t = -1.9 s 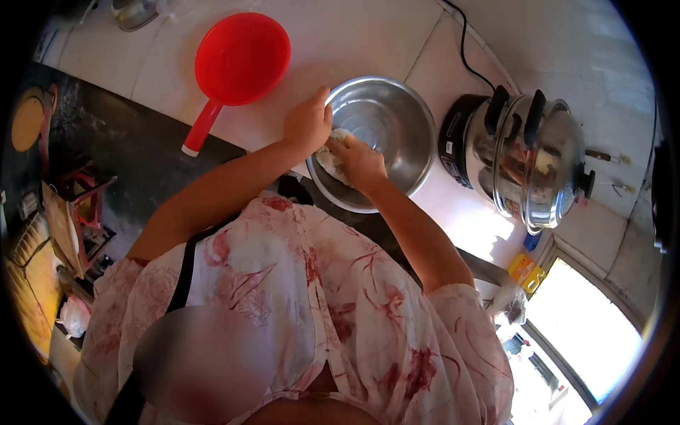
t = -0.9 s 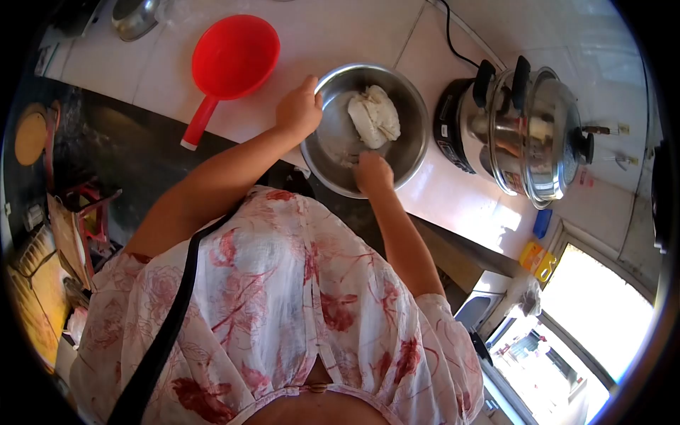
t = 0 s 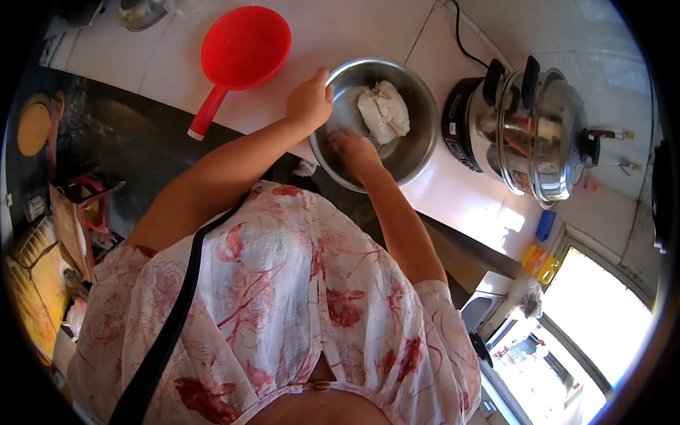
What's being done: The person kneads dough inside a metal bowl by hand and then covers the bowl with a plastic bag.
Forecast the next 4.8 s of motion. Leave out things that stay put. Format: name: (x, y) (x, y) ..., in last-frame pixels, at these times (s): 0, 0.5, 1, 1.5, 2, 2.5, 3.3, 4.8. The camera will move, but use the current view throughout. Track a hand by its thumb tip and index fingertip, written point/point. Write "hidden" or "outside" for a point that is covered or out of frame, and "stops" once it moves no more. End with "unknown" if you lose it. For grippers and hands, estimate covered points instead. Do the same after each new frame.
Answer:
lump of white dough: (384, 112) (384, 112) (382, 111) (380, 111) (361, 128) (361, 130) (367, 132) (360, 133)
right hand: (341, 148)/(335, 140) (352, 143)/(349, 136) (396, 107)/(393, 103) (390, 103)/(403, 95) (382, 97)/(387, 95) (362, 100)/(366, 107) (390, 119)/(387, 122) (370, 82)/(370, 92)

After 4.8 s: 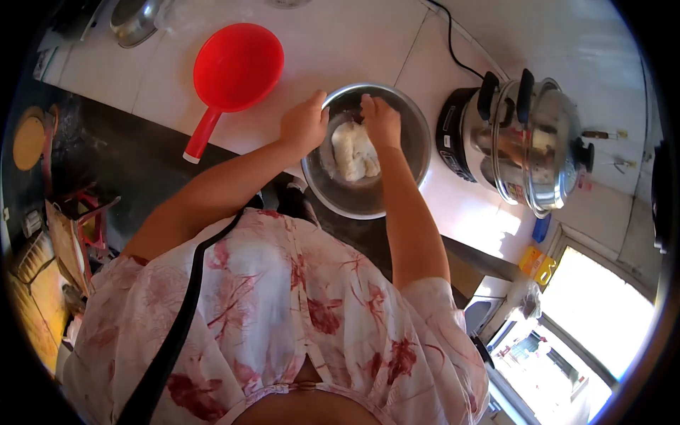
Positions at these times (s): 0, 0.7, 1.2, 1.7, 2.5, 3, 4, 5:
stainless steel mixing bowl: (365, 151) (363, 146) (365, 136) (364, 143) (365, 147) (365, 153) (365, 143) (366, 153)
right hand: (365, 100)/(365, 109) (334, 135)/(341, 135) (338, 117)/(347, 124) (346, 106)/(351, 115) (345, 119)/(355, 123) (355, 115)/(358, 127) (337, 120)/(348, 122) (328, 148)/(337, 151)

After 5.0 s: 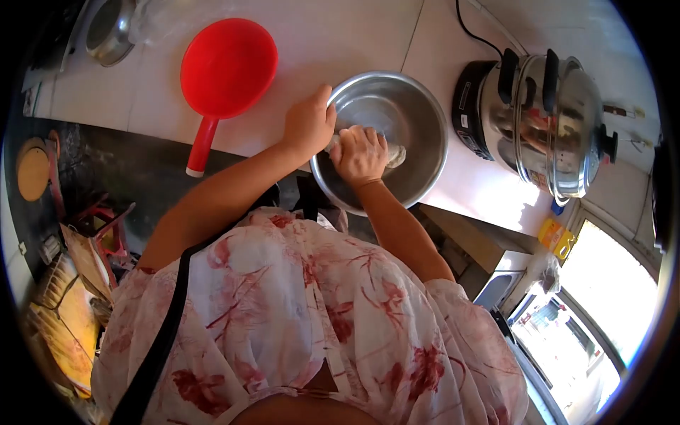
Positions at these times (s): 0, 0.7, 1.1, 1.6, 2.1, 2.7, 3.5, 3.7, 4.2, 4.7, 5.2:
lump of white dough: (364, 153) (367, 131) (366, 133) (364, 155) (367, 128) (364, 133) (369, 148) (370, 137) (369, 131) (364, 163) (363, 163)
right hand: (337, 140)/(348, 142) (340, 106)/(351, 110) (345, 95)/(353, 104) (339, 145)/(348, 150) (338, 110)/(347, 116) (339, 101)/(347, 107) (349, 130)/(355, 135) (348, 116)/(355, 121) (347, 99)/(354, 108) (356, 138)/(359, 140) (347, 144)/(350, 145)

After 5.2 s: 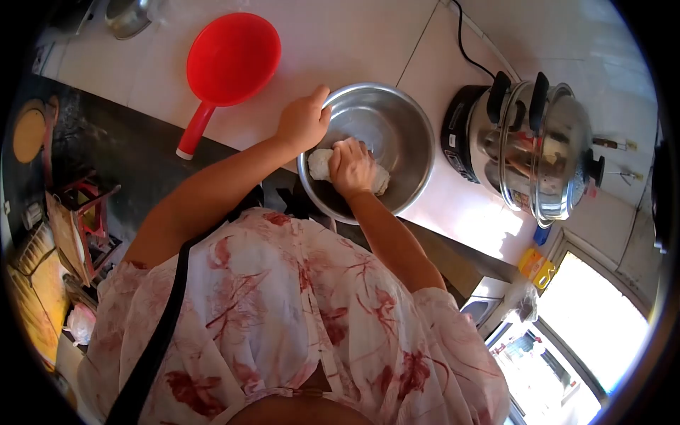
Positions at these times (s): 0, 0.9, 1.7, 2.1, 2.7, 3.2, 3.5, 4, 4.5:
lump of white dough: (348, 170) (356, 160) (351, 155) (363, 180) (360, 152) (358, 149) (357, 153) (354, 166) (359, 146)
left hand: (329, 108)/(325, 98) (333, 111)/(328, 101) (334, 110)/(330, 103) (335, 110)/(333, 99) (340, 110)/(335, 104) (340, 113)/(335, 107) (340, 107)/(336, 99) (340, 109)/(335, 101) (343, 111)/(340, 106)
right hand: (335, 149)/(338, 151) (348, 130)/(368, 117) (337, 117)/(345, 122) (363, 139)/(373, 140) (352, 137)/(353, 133) (352, 115)/(356, 122) (355, 112)/(358, 121) (342, 156)/(349, 153) (346, 132)/(355, 135)

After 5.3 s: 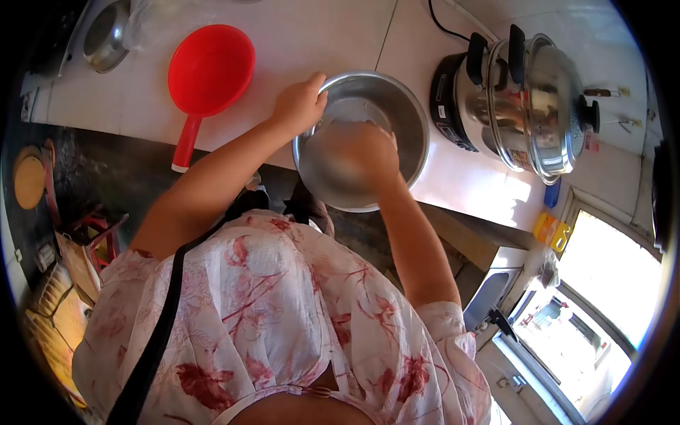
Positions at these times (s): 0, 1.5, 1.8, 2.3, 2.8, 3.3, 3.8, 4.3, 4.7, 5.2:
lump of white dough: (359, 152) (349, 132) (341, 144) (347, 142) (350, 125) (349, 132) (355, 144) (362, 110) (367, 131) (364, 122)
stainless steel mixing bowl: (360, 141) (362, 135) (362, 140) (362, 138) (363, 132) (362, 139) (363, 151) (367, 118) stops
left hand: (326, 94)/(322, 83) (325, 95)/(319, 88) (323, 93)/(317, 88) (324, 95)/(318, 88) (324, 98)/(319, 93) (324, 95)/(319, 87) (333, 107)/(328, 98) (334, 70)/(331, 63) (334, 71)/(331, 60) (332, 75)/(328, 65)
right hand: (332, 139)/(353, 136) (323, 110)/(332, 115) (334, 113)/(341, 120) (337, 132)/(344, 137) (342, 98)/(348, 107) (345, 92)/(348, 103) (322, 129)/(330, 127) (330, 81)/(333, 89) (345, 97)/(351, 102) (338, 122)/(346, 115)

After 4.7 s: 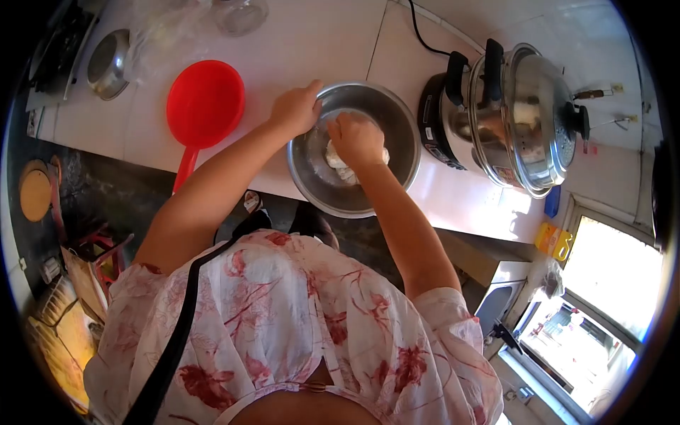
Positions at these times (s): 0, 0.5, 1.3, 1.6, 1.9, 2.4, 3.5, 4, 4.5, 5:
lump of white dough: (353, 158) (351, 150) (351, 139) (351, 146) (350, 146) (351, 137) (351, 162) (345, 137) (349, 114) (323, 155)
right hand: (330, 127)/(338, 130) (326, 151)/(333, 143) (322, 121)/(332, 128) (318, 127)/(326, 126) (314, 129)/(319, 124) (316, 117)/(321, 123) (328, 166)/(333, 155) (339, 155)/(339, 126) (335, 136)/(352, 95) (331, 164)/(311, 143)

